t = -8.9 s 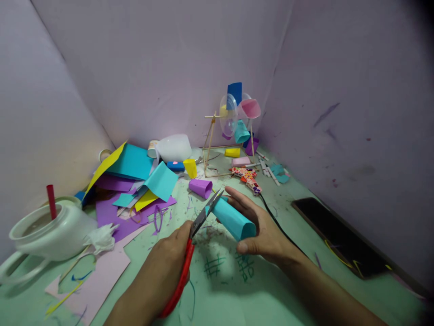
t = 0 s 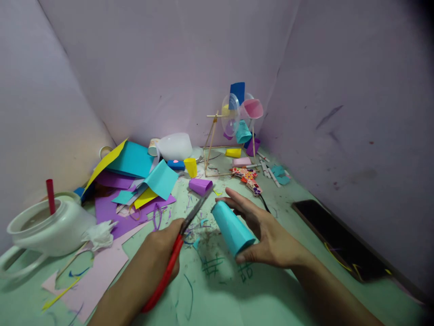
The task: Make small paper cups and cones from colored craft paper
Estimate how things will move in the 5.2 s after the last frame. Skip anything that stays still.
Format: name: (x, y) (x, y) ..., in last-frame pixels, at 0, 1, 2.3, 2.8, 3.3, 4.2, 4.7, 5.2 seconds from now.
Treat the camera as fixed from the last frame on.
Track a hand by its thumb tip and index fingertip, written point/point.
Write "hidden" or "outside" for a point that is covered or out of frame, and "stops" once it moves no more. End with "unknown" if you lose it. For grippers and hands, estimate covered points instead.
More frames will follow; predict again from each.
red and yellow handled scissors: (181, 235) (177, 228) hidden hidden (189, 240) (192, 237) (192, 239) (192, 240)
turquoise paper cone: (233, 229) (216, 259) (226, 236) (226, 237) (226, 233) stops
left hand: (178, 240)/(187, 231) (200, 229)/(192, 222) unknown
right hand: (235, 267)/(226, 189) (222, 321)/(201, 216) (222, 281)/(217, 198) (219, 280)/(218, 198) (225, 274)/(217, 197) (227, 273)/(217, 196) (222, 277)/(218, 195) (229, 271)/(219, 195)

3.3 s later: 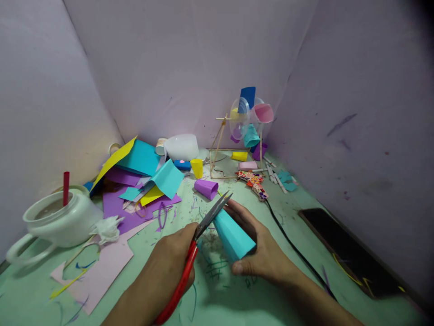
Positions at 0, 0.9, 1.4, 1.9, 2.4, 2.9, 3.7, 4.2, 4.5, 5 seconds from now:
red and yellow handled scissors: (195, 240) (197, 237) (198, 239) (198, 241) (187, 226) (181, 230) (199, 238) (199, 238) (197, 239) (196, 242)
turquoise paper cone: (234, 235) (235, 236) (235, 239) (236, 236) (224, 263) (239, 221) (237, 234) stops
left hand: (189, 252)/(201, 241) (190, 246)/(202, 227) unknown
right hand: (233, 276)/(225, 200) (236, 275)/(225, 198) (231, 279)/(226, 197) (238, 274)/(227, 197) (225, 325)/(213, 215) (254, 236)/(229, 200) (248, 262)/(225, 203) (245, 263)/(224, 204) stops

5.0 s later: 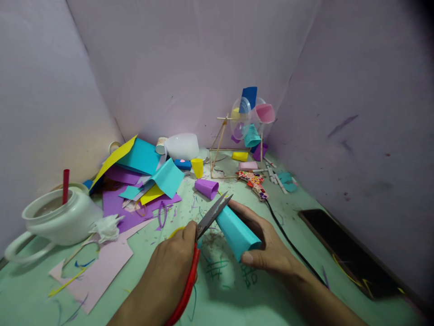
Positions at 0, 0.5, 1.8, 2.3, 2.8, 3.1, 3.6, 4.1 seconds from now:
red and yellow handled scissors: (196, 241) (187, 226) (199, 237) (199, 239) (198, 240) (197, 241) (189, 234) (191, 235)
turquoise paper cone: (238, 233) (228, 257) (243, 231) (238, 238) (239, 237) (240, 233) stops
left hand: (183, 256)/(199, 241) (205, 226)/(202, 229) (195, 250)/(204, 228) unknown
right hand: (244, 264)/(226, 201) (234, 308)/(215, 215) (254, 260)/(231, 199) (243, 274)/(228, 202) (242, 275)/(229, 200) (243, 271)/(229, 198) (250, 279)/(229, 196) (241, 278)/(229, 195)

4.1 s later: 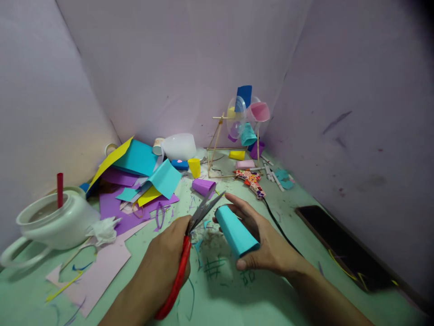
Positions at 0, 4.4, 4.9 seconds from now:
turquoise paper cone: (236, 231) (232, 244) (231, 237)
right hand: (236, 277)/(225, 195) (232, 286)/(217, 205) (235, 275)/(218, 204)

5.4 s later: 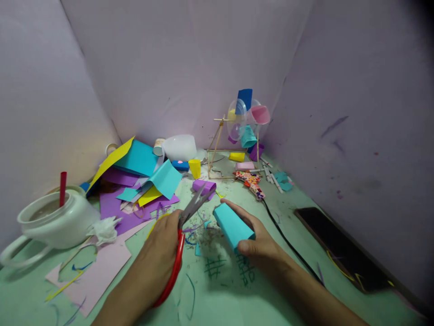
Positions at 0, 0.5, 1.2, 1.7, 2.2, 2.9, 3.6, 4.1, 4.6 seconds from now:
red and yellow handled scissors: (180, 228) (193, 236) (193, 239) (191, 242) (179, 228) (183, 225) (186, 224) (195, 238) (198, 239)
turquoise paper cone: (233, 225) (231, 235) (231, 236) (232, 235) (234, 232) (222, 258) (230, 235) (239, 229) (234, 239)
left hand: (178, 239)/(188, 214) (189, 243)/(199, 228) (188, 247)/(199, 237) (190, 250)/(198, 247) (187, 228)/(189, 217) (203, 232)/(195, 222) (202, 223)/(200, 221) (196, 251)/(205, 217) (198, 252)/(204, 220)
right hand: (241, 245)/(223, 201) (234, 270)/(218, 204) (233, 271)/(218, 205) (236, 271)/(218, 203) (247, 265)/(219, 204) (223, 302)/(205, 222) (239, 260)/(214, 212) (249, 265)/(224, 202) (231, 285)/(222, 205)

